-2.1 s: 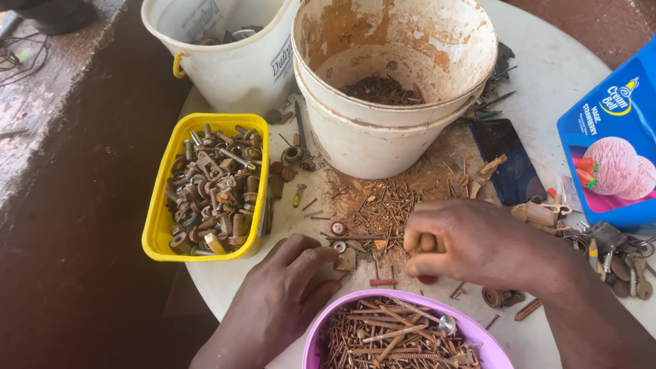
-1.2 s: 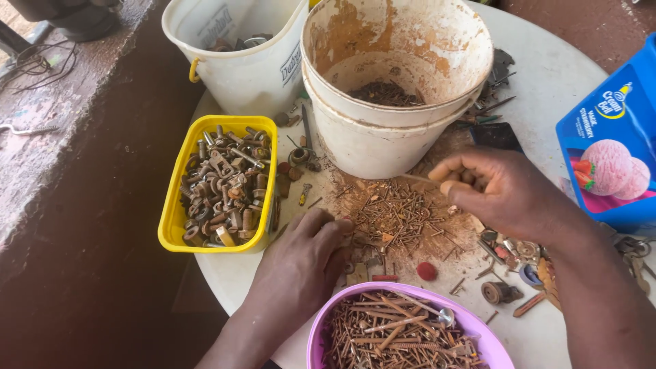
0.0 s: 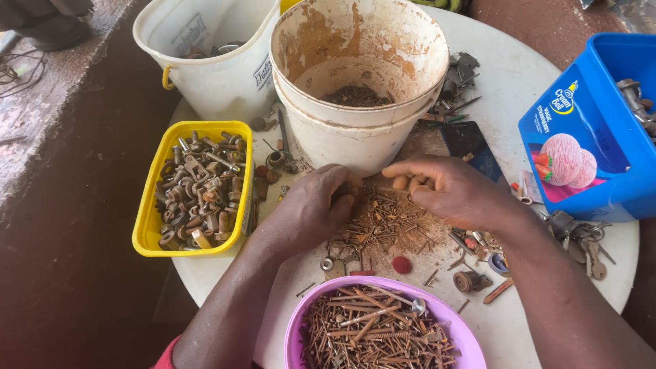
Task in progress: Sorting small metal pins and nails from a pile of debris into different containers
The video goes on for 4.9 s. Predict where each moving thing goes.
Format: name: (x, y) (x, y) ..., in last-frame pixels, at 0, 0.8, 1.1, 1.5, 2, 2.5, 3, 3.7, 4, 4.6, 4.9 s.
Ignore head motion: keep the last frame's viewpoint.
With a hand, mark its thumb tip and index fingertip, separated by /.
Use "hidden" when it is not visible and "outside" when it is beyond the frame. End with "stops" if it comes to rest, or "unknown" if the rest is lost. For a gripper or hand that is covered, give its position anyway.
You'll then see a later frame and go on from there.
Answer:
handful of small rusty nails: hidden hidden hidden hidden (393, 214) (400, 203) (395, 213) (406, 194) (421, 192) hidden hidden
left hand: (353, 200)/(353, 191) (349, 191)/(356, 194) (350, 192)/(356, 196) (348, 190)/(354, 194) (348, 190)/(354, 196) (347, 190)/(353, 195) (348, 190)/(354, 194) (344, 189)/(353, 196) (337, 196)/(351, 198) (345, 202)/(354, 206) (357, 78)/(376, 73)
right hand: (414, 195)/(385, 174) (389, 210)/(373, 192) (385, 212)/(376, 203) (407, 188)/(388, 186) (374, 252)/(378, 187) (392, 206)/(380, 195) (390, 221)/(379, 207) (405, 203)/(388, 187) (431, 208)/(404, 194) (407, 68)/(397, 62) (402, 221)/(375, 196)

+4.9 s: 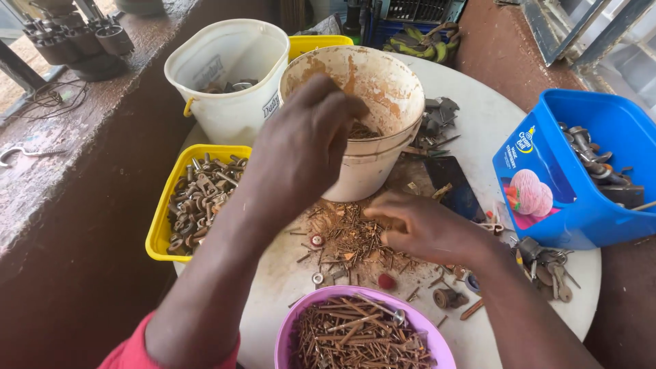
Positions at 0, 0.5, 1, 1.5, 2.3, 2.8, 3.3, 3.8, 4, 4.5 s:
handful of small rusty nails: hidden hidden hidden hidden hidden hidden (390, 235) (395, 226) (411, 215) (361, 65)
left hand: (346, 114)/(362, 110) (321, 185)/(349, 182) (325, 207)/(336, 202) (324, 207)/(333, 201) (323, 206)/(333, 201) (323, 206)/(333, 199) (323, 207)/(331, 201) (322, 208)/(331, 203) (321, 208)/(330, 203) (322, 211)/(325, 205)
right hand: (385, 236)/(362, 214) (377, 220)/(374, 226) (376, 257)/(377, 214) (392, 225)/(373, 213) (388, 225)/(380, 215) (391, 227)/(384, 217) (377, 247)/(375, 226) (395, 239)/(382, 227) (408, 231)/(399, 217) (374, 71)/(357, 53)

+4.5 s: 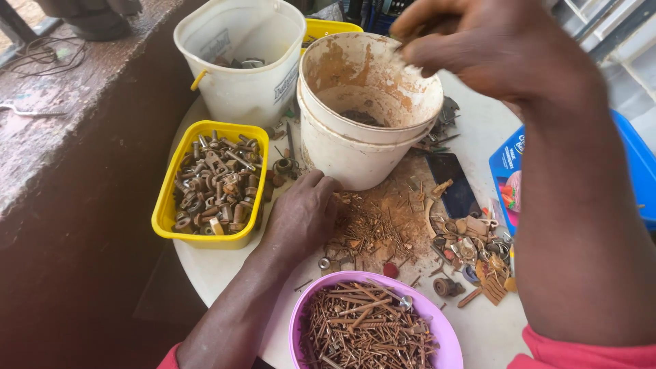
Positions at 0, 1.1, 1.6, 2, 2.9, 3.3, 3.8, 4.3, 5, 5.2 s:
left hand: (333, 199)/(336, 193) (336, 197)/(338, 191) (319, 234)/(328, 221) (326, 230)/(319, 229) (347, 222)/(347, 219) (343, 210)/(347, 201) (360, 223)/(357, 218) (349, 206)/(351, 198) (338, 194)/(348, 176) (338, 195)/(347, 177)
right hand: (413, 61)/(396, 40) (385, 245)/(384, 221) (388, 218)/(380, 213) (383, 221)/(376, 214) (385, 219)/(375, 202) (388, 212)/(375, 210) (369, 217)/(364, 209) (403, 220)/(393, 201) (406, 210)/(392, 200) (407, 209)/(395, 198)

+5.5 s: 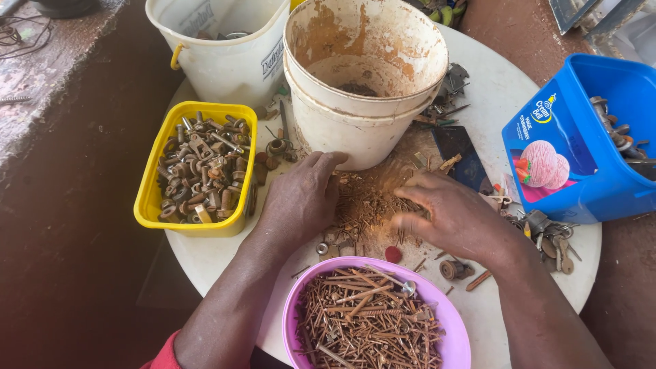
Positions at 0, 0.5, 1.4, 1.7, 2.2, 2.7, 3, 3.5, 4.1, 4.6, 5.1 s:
pinch of small rusty nails: (405, 207) (407, 210) (458, 121) hidden hidden hidden hidden hidden hidden hidden hidden
left hand: (335, 177)/(344, 157) (336, 179)/(344, 157) (333, 175)/(335, 168) (328, 175)/(332, 163) (342, 204)/(339, 183) (347, 221)/(346, 204) (345, 220)/(348, 188) (344, 206)/(345, 196) (350, 199)/(355, 191) (351, 194)/(353, 183) (354, 192)/(360, 184)
right hand: (388, 213)/(395, 190) (403, 212)/(389, 202) (463, 131)/(457, 99) (417, 18)/outside (379, 189)/(365, 172) (389, 190)/(372, 186) (377, 206)/(363, 177) (381, 189)/(366, 182) (385, 181)/(375, 181) (400, 212)/(394, 190) (401, 201)/(389, 203)

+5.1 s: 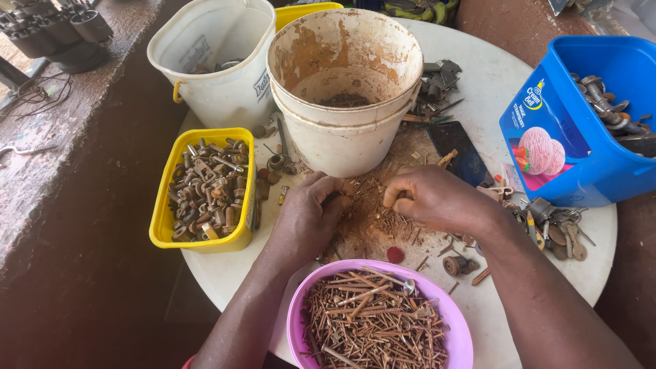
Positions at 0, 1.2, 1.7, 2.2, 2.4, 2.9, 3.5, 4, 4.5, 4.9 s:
pinch of small rusty nails: (400, 199) (418, 184) (405, 71) hidden hidden hidden hidden hidden hidden hidden
small flat grey metal piece: hidden hidden hidden hidden hidden hidden hidden hidden (304, 237) (328, 250)
left hand: (348, 198)/(353, 190) (349, 200)/(354, 194) (354, 88)/(363, 92) (294, 198)/(304, 196) (300, 219)/(317, 210) (310, 246)/(308, 250) (302, 242)/(303, 244) (302, 242)/(303, 248) (304, 246)/(302, 235) (310, 246)/(305, 249)
right hand: (397, 202)/(386, 206) (411, 197)/(397, 192) (408, 79)/(400, 71) (364, 191)/(354, 186) (340, 213)/(327, 214) (334, 232)/(317, 231) (334, 226)/(324, 217) (338, 217)/(331, 218) (360, 244)/(356, 251) (340, 237)/(331, 241)

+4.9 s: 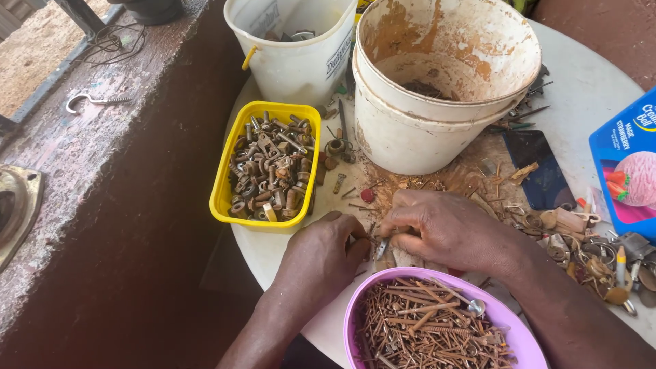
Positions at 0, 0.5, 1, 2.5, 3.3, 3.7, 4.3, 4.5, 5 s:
small flat grey metal piece: (381, 249) hidden hidden (425, 256) stops
left hand: (364, 242)/(357, 244) (362, 244)/(361, 238) (360, 236)/(349, 244) (361, 236)/(358, 230) (361, 230)/(360, 228) (363, 231)/(360, 224) (363, 230)/(361, 223) (367, 230)/(362, 224) (360, 228)/(355, 237)
right hand: (397, 238)/(385, 240) (395, 235)/(378, 235) (414, 261)/(418, 270) (425, 196)/(419, 192) (383, 223)/(387, 216) (385, 219)/(376, 213) (385, 221)/(388, 213) (372, 209)/(373, 208) (394, 167)/(382, 160)

